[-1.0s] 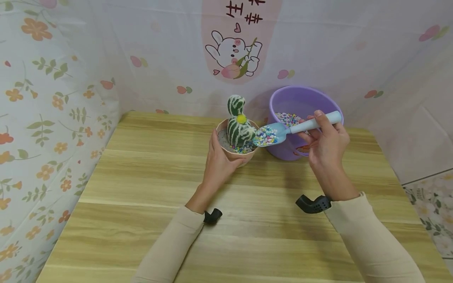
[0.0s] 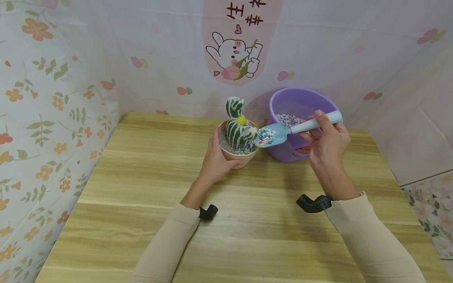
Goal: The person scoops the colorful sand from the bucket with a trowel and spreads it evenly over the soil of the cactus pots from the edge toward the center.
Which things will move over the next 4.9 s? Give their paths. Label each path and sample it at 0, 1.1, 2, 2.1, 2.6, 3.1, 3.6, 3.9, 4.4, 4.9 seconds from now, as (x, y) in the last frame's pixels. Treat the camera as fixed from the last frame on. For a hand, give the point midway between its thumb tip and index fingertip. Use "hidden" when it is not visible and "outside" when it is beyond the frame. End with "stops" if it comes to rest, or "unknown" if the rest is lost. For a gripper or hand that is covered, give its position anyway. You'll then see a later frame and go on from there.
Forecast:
light blue trowel: (290, 130) (291, 129) (292, 126) (292, 127) (291, 126) (293, 125) (313, 109) (320, 104) (325, 103) (325, 107)
right hand: (322, 112) (323, 109) (322, 106) (322, 106) (320, 105) (323, 104) (351, 89) (360, 86) (358, 82) (353, 84)

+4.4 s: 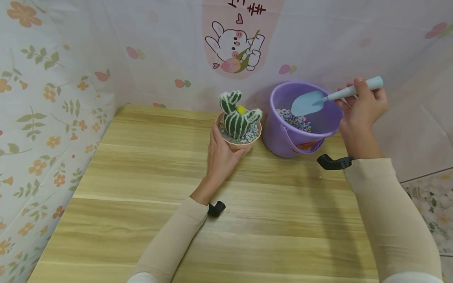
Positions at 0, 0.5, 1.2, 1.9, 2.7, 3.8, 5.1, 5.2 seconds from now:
light blue trowel: (327, 98) (327, 102) (324, 111) (319, 111) (319, 113) (318, 114) (325, 104) (325, 104)
right hand: (363, 77) (356, 79) (336, 84) (330, 88) (330, 91) (332, 90) (358, 83) (359, 83)

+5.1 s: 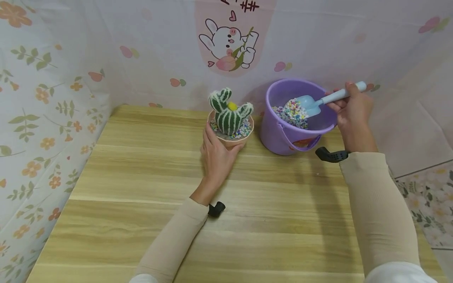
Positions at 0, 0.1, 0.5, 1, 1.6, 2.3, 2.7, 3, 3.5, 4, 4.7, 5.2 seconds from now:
light blue trowel: (321, 101) (321, 101) (324, 99) (326, 102) (322, 109) (310, 114) (304, 116) (300, 116) (292, 117) (287, 115) (286, 113) (283, 111)
right hand: (354, 79) (355, 79) (360, 81) (366, 86) (363, 94) (347, 97) (341, 98) (337, 98) (326, 99) (320, 96) (317, 93) (315, 90)

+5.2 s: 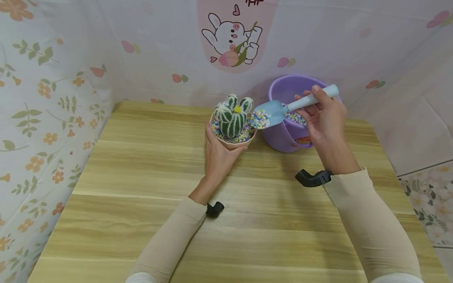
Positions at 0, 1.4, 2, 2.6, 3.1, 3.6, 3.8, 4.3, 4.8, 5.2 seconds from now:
light blue trowel: (287, 108) (284, 105) (283, 104) (309, 87) (317, 85) (318, 87) (316, 89) (311, 92) (311, 91) (307, 89)
right hand: (319, 86) (311, 83) (312, 82) (348, 63) (358, 63) (355, 64) (350, 65) (339, 65) (337, 67) (329, 68)

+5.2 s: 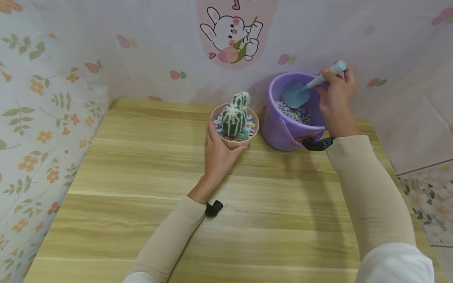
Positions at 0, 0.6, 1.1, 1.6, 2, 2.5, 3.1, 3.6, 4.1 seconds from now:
light blue trowel: (308, 86) (299, 88) (297, 89) (300, 93) (303, 98) stops
right hand: (331, 65) (315, 68) (309, 69) (313, 68) (320, 68) (319, 72) (325, 74) (319, 77) (327, 75)

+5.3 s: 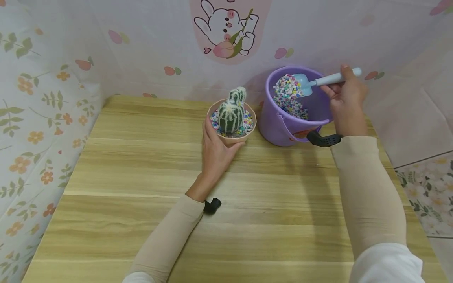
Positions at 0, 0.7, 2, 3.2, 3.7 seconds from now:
light blue trowel: (314, 83) (318, 83) (305, 101) (295, 124) (291, 127)
right hand: (350, 64) (358, 68) (345, 85) (331, 111) (327, 114)

